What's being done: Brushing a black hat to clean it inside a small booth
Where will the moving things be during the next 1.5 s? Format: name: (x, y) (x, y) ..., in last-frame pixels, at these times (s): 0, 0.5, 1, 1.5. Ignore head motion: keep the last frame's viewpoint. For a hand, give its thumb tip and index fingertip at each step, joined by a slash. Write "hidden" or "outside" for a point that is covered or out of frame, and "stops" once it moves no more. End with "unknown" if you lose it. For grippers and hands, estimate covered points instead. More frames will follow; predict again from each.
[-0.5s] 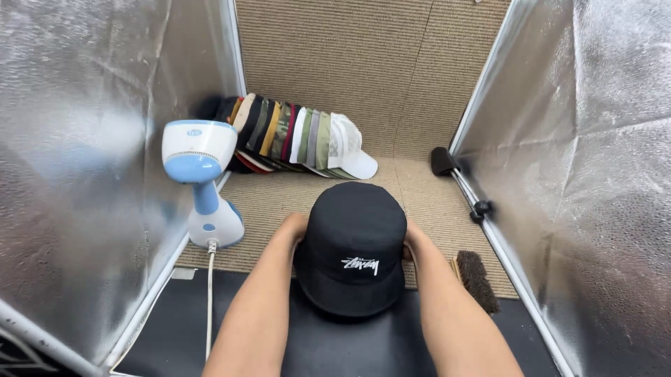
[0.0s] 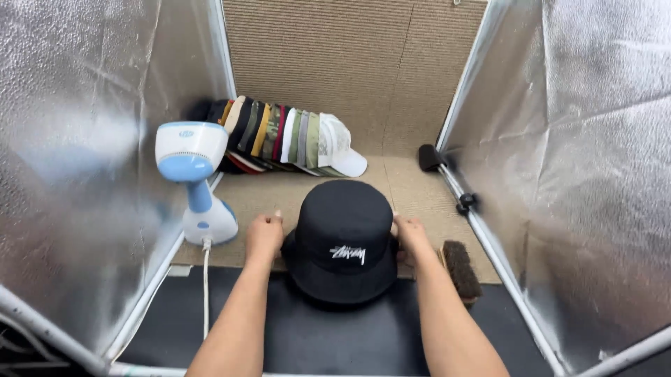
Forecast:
black bucket hat with white logo: (342, 242) (345, 218) stops
left hand: (280, 212)/(278, 220) (290, 224)/(289, 224) (289, 222)/(291, 226) (298, 206)/(294, 224)
right hand: (392, 215)/(399, 217) (378, 206)/(374, 213) (384, 224)/(381, 211) (397, 230)/(386, 218)

